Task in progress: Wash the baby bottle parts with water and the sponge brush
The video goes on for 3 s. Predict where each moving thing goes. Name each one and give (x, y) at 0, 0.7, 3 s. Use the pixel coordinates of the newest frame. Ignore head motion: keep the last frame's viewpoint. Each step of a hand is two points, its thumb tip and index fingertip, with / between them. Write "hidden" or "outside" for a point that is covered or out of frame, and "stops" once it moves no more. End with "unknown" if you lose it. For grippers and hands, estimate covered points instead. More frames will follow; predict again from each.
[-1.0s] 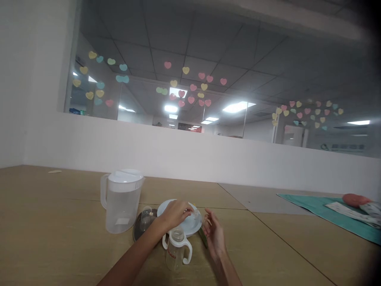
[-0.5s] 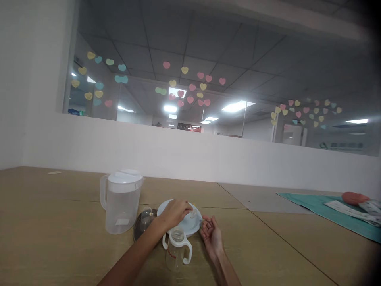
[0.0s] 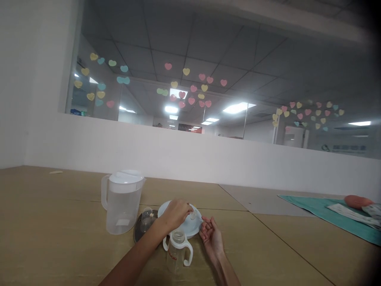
left hand: (190, 211)/(190, 216) (188, 214)/(192, 217) (185, 208)/(185, 209)
right hand: (210, 214)/(203, 218) (208, 213)/(200, 217) (224, 224)/(219, 234)

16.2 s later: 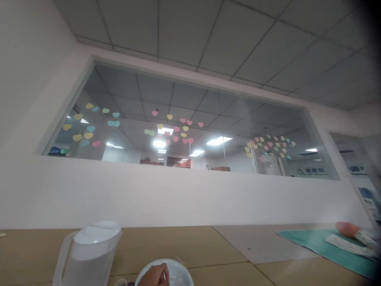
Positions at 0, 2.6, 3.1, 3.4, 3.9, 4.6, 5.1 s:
clear bottle straw with disc top and white weight: (176, 276) (169, 282) outside outside (167, 280) (167, 254) (180, 275)
left hand: (164, 283)/(169, 282) outside/(165, 282) outside outside outside (170, 251)/(171, 254) (175, 276)/(181, 283)

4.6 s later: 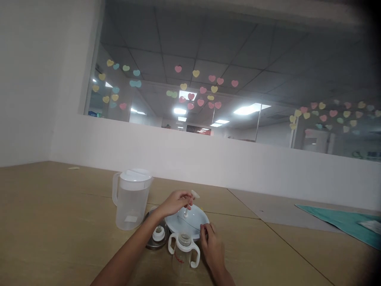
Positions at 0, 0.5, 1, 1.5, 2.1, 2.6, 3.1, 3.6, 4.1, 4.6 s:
clear bottle straw with disc top and white weight: (191, 201) (202, 216) (202, 214) (201, 211) (199, 212) (185, 239) (181, 249) stops
left hand: (194, 199)/(194, 201) (199, 216)/(203, 221) (201, 213)/(205, 217) (201, 209)/(205, 215) (199, 209)/(203, 214) (182, 237)/(184, 235) (181, 223)/(188, 225) (180, 221)/(184, 216) (176, 217)/(178, 214) (172, 215)/(175, 213)

